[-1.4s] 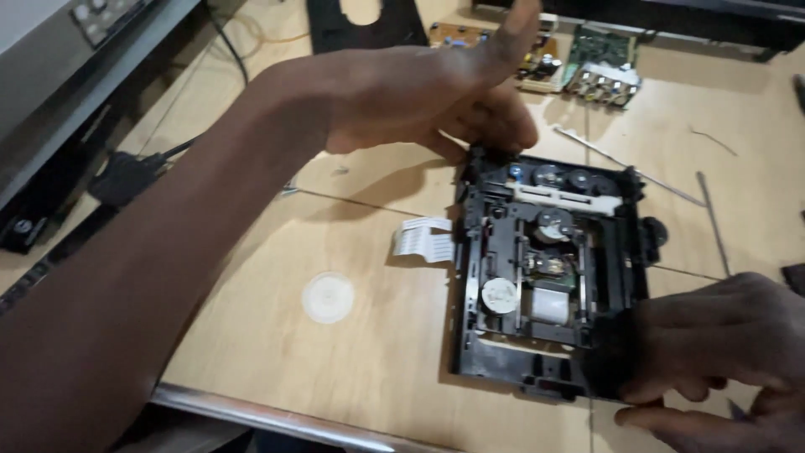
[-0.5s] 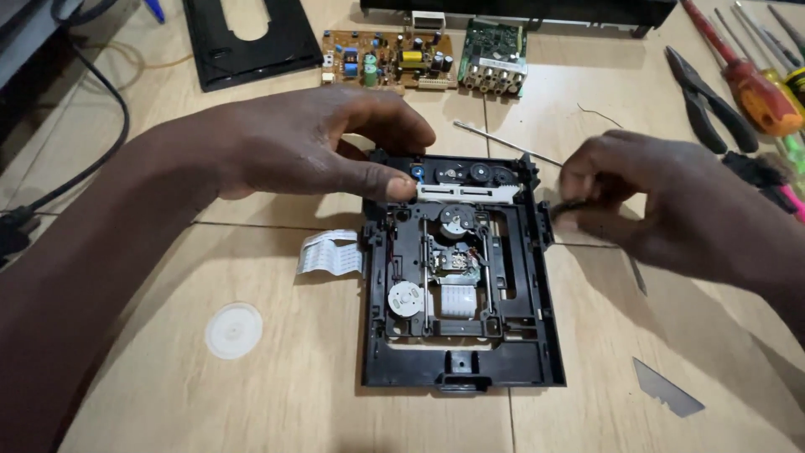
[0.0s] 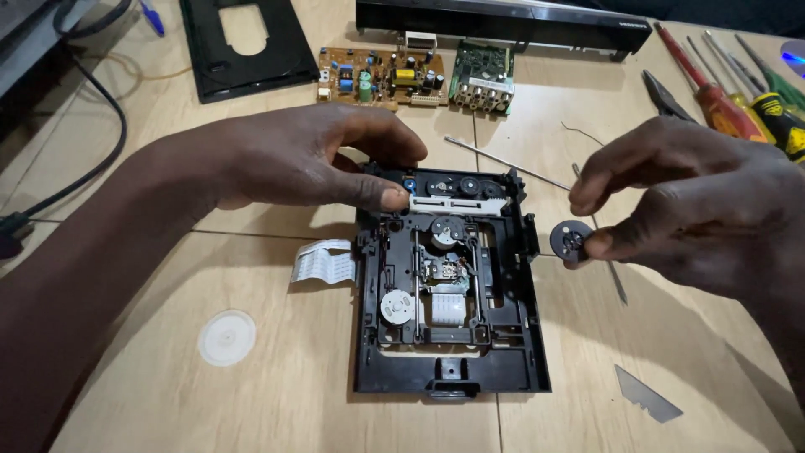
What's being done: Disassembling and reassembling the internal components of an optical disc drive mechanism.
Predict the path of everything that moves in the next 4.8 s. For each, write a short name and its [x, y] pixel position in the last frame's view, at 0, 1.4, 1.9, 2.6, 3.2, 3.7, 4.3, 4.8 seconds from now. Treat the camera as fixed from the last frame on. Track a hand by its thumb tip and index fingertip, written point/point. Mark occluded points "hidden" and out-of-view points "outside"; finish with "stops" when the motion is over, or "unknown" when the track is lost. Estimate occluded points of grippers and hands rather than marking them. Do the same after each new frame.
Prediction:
black optical drive mechanism: [449, 279] [449, 291] [448, 294] [451, 296] [452, 297] [450, 294] stops
small black spindle hub: [571, 239] [435, 227] [436, 230] [435, 237] [434, 238] [437, 232] [441, 226] [445, 221]
left hand: [398, 204]/[425, 164] [431, 241]/[427, 177] [430, 245]/[426, 184] [426, 238]/[424, 181] [429, 234]/[429, 181] unknown
right hand: [587, 255]/[607, 254] [455, 215]/[434, 218] [457, 216]/[439, 215] [464, 225]/[444, 211] [455, 247]/[436, 220] unknown

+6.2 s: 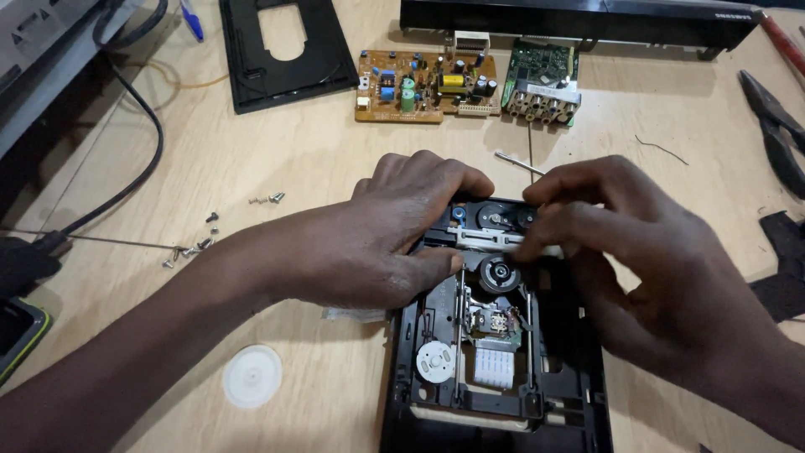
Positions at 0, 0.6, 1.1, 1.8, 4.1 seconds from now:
black optical drive mechanism: [496, 337] [488, 337] [486, 337] [489, 336] [477, 324]
small black spindle hub: [499, 273] [499, 273] [495, 274] [497, 274] [478, 265]
white plastic clamp disc: [252, 376] [252, 376] [252, 376] [252, 376] [246, 344]
black T-shaped clamp bracket: [786, 271] hidden hidden hidden [735, 197]
left hand: [456, 261]/[490, 207] [462, 263]/[484, 202] [504, 298]/[506, 260] [533, 291]/[512, 239] [244, 373]/[265, 343]
right hand: [593, 255]/[533, 264] [669, 182]/[627, 204] [603, 302]/[577, 234] [610, 302]/[576, 234] outside

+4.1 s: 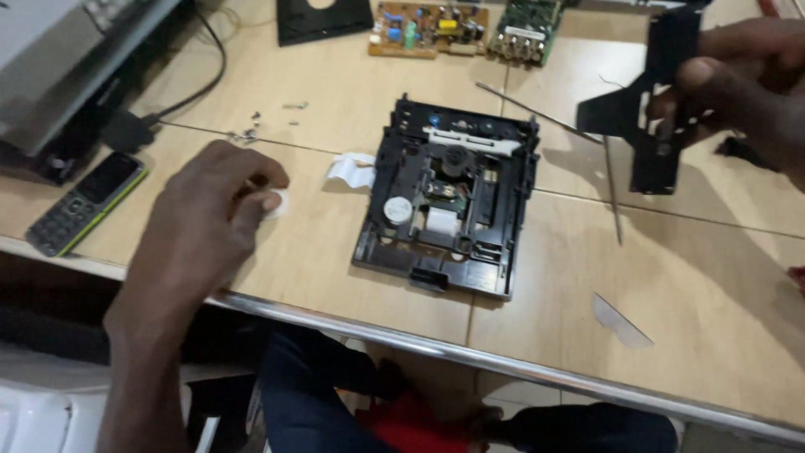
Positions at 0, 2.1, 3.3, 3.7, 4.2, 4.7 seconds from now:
white plastic clamp disc: [274, 201] [262, 209] [434, 28] [465, 52] [470, 42] [556, 33]
black T-shaped clamp bracket: [657, 103] hidden [640, 87] [512, 59] [478, 58] [499, 46]
left hand: [271, 204]/[287, 188] [274, 209]/[251, 198] [433, 27]/[437, 31] [459, 57]/[454, 58] [467, 42]/[470, 41] [469, 71]/[477, 10]

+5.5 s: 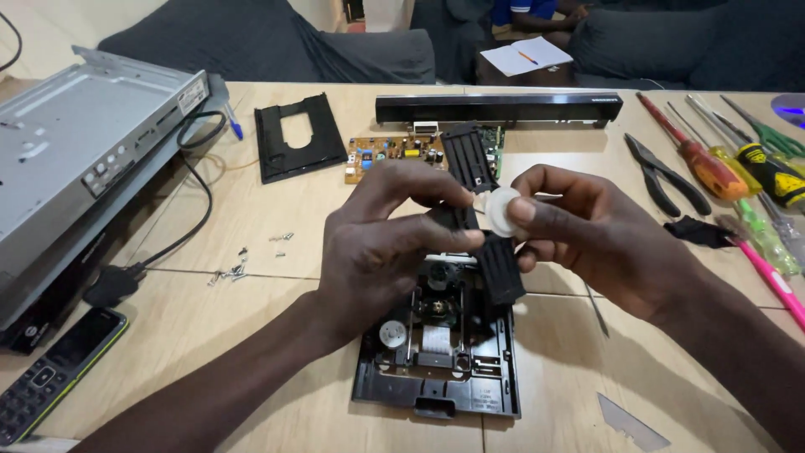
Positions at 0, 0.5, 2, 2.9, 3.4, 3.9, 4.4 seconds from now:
white plastic clamp disc: [506, 211] [520, 186] [488, 225] [456, 196] [449, 194] [459, 202] [472, 211]
black T-shaped clamp bracket: [482, 216] [500, 185] [481, 223] [448, 195] [444, 199] [457, 210] [470, 218]
thin metal flat-tip rod: [594, 302] [594, 302] [594, 302] [594, 302] [567, 255] [593, 192] [573, 184]
left hand: [454, 236]/[476, 237] [417, 213]/[461, 168] [478, 237]/[483, 223] [449, 213]/[456, 187] [440, 208]/[452, 196] [446, 209]/[461, 205] [457, 221]/[476, 209]
right hand: [518, 212]/[519, 215] [528, 197]/[537, 192] [501, 227]/[495, 220] [595, 267]/[614, 288] [571, 284]/[611, 289] [613, 185]/[609, 152] [575, 192]/[589, 191]

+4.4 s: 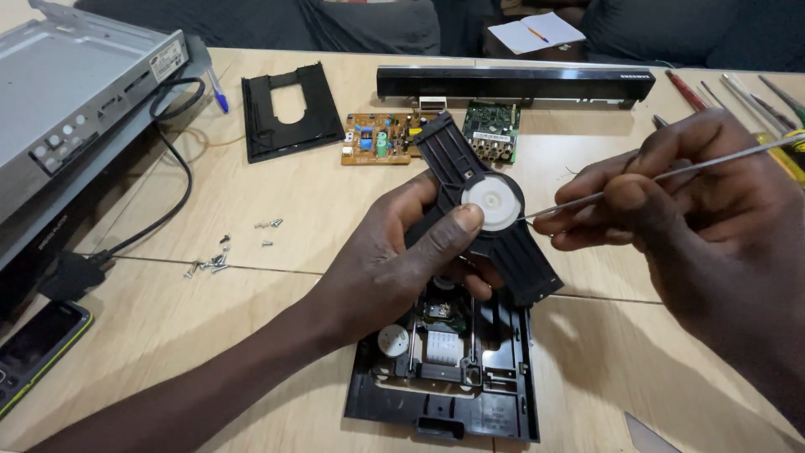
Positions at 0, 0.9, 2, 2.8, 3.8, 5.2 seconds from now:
white plastic clamp disc: [491, 203] [496, 216] [485, 227] [494, 242] [489, 245] [496, 254]
black T-shaped clamp bracket: [488, 210] [491, 221] [479, 231] [488, 246] [484, 250] [480, 248]
thin metal flat-tip rod: [667, 176] [622, 208] [618, 216] [616, 233] [642, 186] [520, 304]
left hand: [474, 215]/[494, 199] [482, 227]/[505, 208] [485, 252]/[503, 224] [479, 259]/[497, 266] [478, 261]/[486, 241] [496, 285]/[514, 239]
right hand: [623, 183]/[634, 182] [605, 205]/[653, 188] [618, 218]/[658, 206] [599, 234]/[576, 243] [657, 190]/[641, 180] [528, 297]/[571, 311]

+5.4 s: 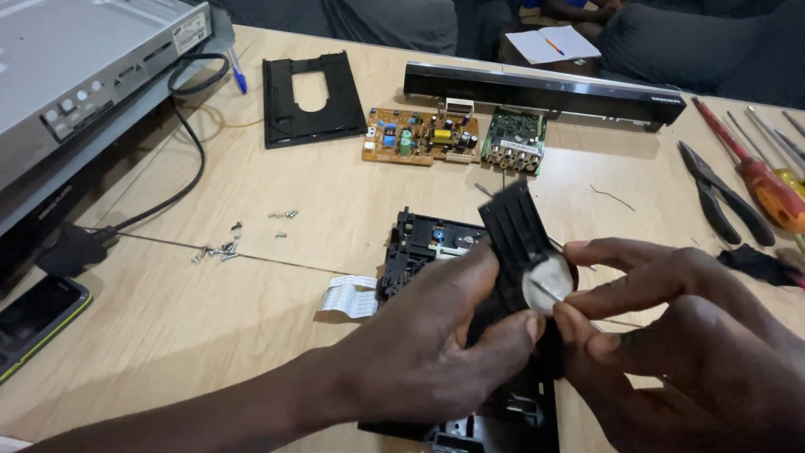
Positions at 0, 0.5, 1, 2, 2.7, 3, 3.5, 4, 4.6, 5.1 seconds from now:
white plastic clamp disc: [548, 283] [529, 249] [535, 259] [536, 261] [532, 280] [530, 288] [529, 290] [530, 293] [532, 297] [525, 286]
black T-shaped clamp bracket: [528, 271] [514, 246] [518, 254] [521, 257] [525, 282] [525, 294] [524, 300] [524, 303] [523, 305] [518, 297]
thin metal flat-tip rod: [642, 359] [609, 348] [599, 351] [624, 340] [691, 334] [671, 356] [649, 359] [664, 346] [682, 329] [644, 358]
left hand: [538, 314]/[564, 265] [505, 271]/[519, 269] [518, 255]/[503, 291] [510, 256]/[521, 275] [534, 298]/[535, 293] [533, 302]/[521, 298] [528, 291]/[529, 292] [539, 295]/[524, 310] [536, 294]/[508, 319] [533, 276]/[506, 311]
right hand: [563, 322]/[606, 358] [566, 340]/[603, 367] [577, 345]/[616, 370] [571, 325]/[616, 361] [613, 324]/[657, 346] [587, 335]/[590, 336] [637, 343]/[594, 346] [606, 374]/[620, 394] [595, 359]/[663, 340] [620, 361]/[620, 322]

